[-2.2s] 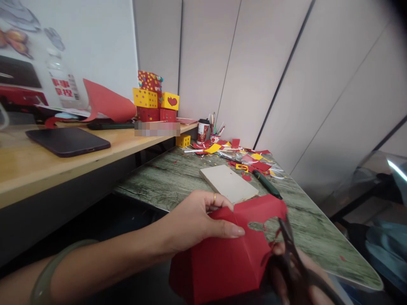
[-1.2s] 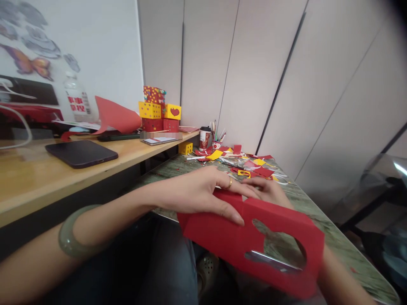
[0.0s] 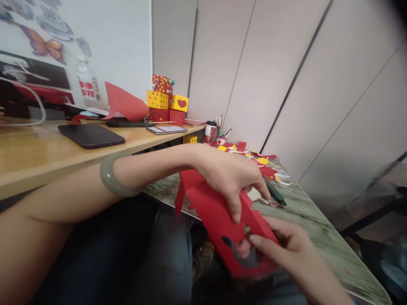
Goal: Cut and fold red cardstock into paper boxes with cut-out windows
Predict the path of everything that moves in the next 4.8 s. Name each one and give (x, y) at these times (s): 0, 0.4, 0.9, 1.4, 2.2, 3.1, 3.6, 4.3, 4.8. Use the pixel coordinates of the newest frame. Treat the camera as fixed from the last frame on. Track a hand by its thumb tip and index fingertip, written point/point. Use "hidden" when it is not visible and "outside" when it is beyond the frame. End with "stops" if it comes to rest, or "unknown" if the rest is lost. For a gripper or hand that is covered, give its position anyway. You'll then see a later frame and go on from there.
red cardstock box template: (223, 219) (251, 200) (244, 198) (242, 208) (203, 193) (216, 173) (224, 157) (223, 175) (220, 171)
left hand: (244, 216)/(277, 199) (227, 172)/(234, 172) (234, 207)/(238, 189) (242, 198)/(246, 198) (206, 184)/(210, 178) (209, 172)/(211, 163) (224, 158)/(224, 158) (218, 177)/(213, 177) (219, 175)/(216, 173)
right hand: (255, 225)/(245, 226) (259, 203)/(255, 193) (263, 204)/(261, 191) (259, 212)/(256, 198) (236, 204)/(231, 199) (255, 217)/(252, 216) (249, 188)/(247, 186) (241, 189)/(239, 182) (246, 196)/(238, 191)

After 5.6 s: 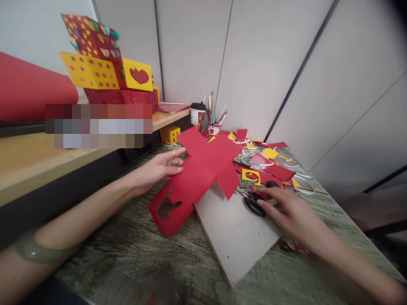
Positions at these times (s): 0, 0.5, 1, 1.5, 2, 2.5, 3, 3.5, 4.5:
red cardstock box template: (200, 169) (233, 218) (238, 213) (239, 210) (236, 222) (231, 216) (225, 199) (228, 208) (227, 206)
black-handled scissors: (253, 201) (252, 193) (251, 187) (251, 187) (251, 187) (251, 187) hidden hidden hidden
dark green utility knife: (273, 186) (284, 202) (294, 216) (294, 219) (293, 223) (292, 230) (286, 199) (274, 193) (265, 197)
left hand: (185, 169)/(188, 150) (201, 189)/(219, 187) (216, 192)/(226, 187) (216, 187)/(222, 181) (212, 211)/(215, 193) (217, 216)/(215, 196) (218, 207)/(219, 186) (213, 217)/(216, 206) (210, 212)/(224, 206)
right hand: (261, 202)/(256, 192) (257, 189)/(247, 187) (285, 206)/(302, 214) unknown

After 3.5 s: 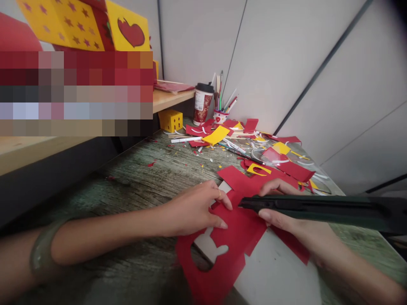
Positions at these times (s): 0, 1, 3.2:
dark green utility knife: (324, 210) (284, 193) hidden
left hand: (228, 227)/(230, 212) (224, 220)/(240, 213) (218, 220)/(237, 212)
right hand: (258, 206)/(265, 200) (257, 206)/(254, 202) unknown

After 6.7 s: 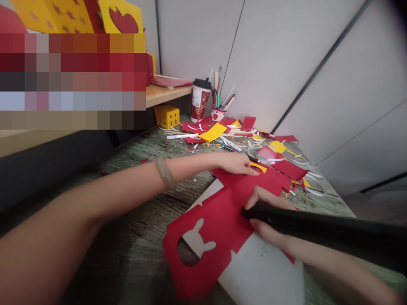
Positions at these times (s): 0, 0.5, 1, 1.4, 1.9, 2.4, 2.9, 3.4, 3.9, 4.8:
red cardstock box template: (229, 208) (232, 212) (238, 226) (238, 228) (238, 228) (238, 228) (238, 228) (235, 225) (230, 216) (230, 216)
dark green utility knife: (328, 230) (340, 213) (324, 210) (312, 218) (309, 221) (312, 222) (325, 213) (321, 225) (301, 225) (298, 232)
left hand: (261, 176)/(246, 177) (230, 172)/(227, 162) (227, 210)/(231, 212) (218, 219)/(236, 221) (222, 228)/(238, 222) (219, 219)/(236, 221) (219, 256)/(234, 235) (227, 296)/(241, 247) (226, 289)/(239, 246) (225, 281)/(239, 247)
right hand: (254, 220)/(254, 214) (256, 217)/(250, 210) (251, 211)/(247, 211) (254, 215)/(249, 218) (254, 215)/(251, 219) (255, 217)/(250, 217) (257, 208)/(253, 208) (256, 212)/(254, 211) (253, 216)/(250, 215) (256, 219)/(252, 219)

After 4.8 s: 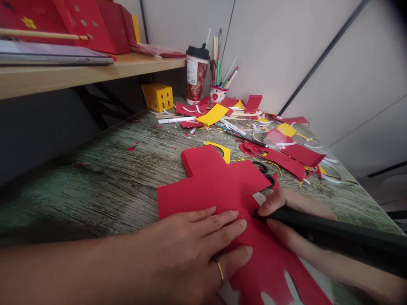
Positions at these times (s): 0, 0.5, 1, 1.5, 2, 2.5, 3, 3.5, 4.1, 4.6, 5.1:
red cardstock box template: (237, 213) (237, 213) (237, 213) (237, 213) (241, 227) (230, 220) (230, 256) stops
dark green utility knife: (334, 237) (336, 240) (337, 244) (339, 250) (379, 257) outside outside (382, 244) (361, 244) (364, 244) outside
left hand: outside/(249, 254) (235, 300)/(248, 252) (233, 297)/(249, 253) (234, 299)/(248, 252) (257, 198)/(260, 186) (241, 174)/(235, 161) (234, 217)/(233, 213) (225, 225)/(255, 232) (219, 222)/(252, 228) (219, 223)/(252, 229) (178, 225)/(233, 221)
right hand: (269, 216)/(266, 217) (271, 223)/(270, 222) (271, 227)/(271, 227) (280, 231)/(280, 235) (279, 232)/(280, 235) (283, 232)/(278, 235) (278, 226)/(273, 228) (281, 229)/(277, 232) (281, 229)/(281, 233) (286, 231)/(284, 234) (283, 229)/(280, 233)

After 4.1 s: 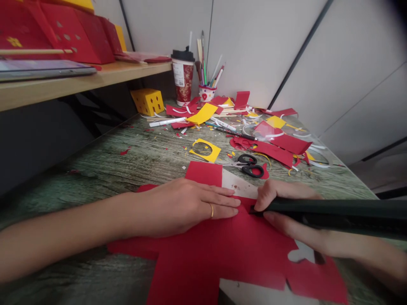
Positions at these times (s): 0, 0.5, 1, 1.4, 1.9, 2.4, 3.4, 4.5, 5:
red cardstock box template: (219, 243) (219, 243) (219, 243) (216, 235) (221, 259) (230, 260) (251, 263) stops
dark green utility knife: (331, 214) (334, 214) (378, 201) (376, 179) outside (393, 198) (347, 209) (341, 218) (348, 219)
left hand: (208, 212)/(240, 214) (208, 213)/(239, 215) (168, 216)/(219, 208) (148, 248)/(202, 250) outside unknown
right hand: (266, 212)/(263, 215) (271, 214)/(267, 215) (267, 212)/(263, 215) (266, 212)/(262, 215) (266, 216)/(262, 218) (270, 216)/(263, 216) (273, 214)/(271, 218) (280, 218)/(281, 222) (284, 220)/(284, 224)

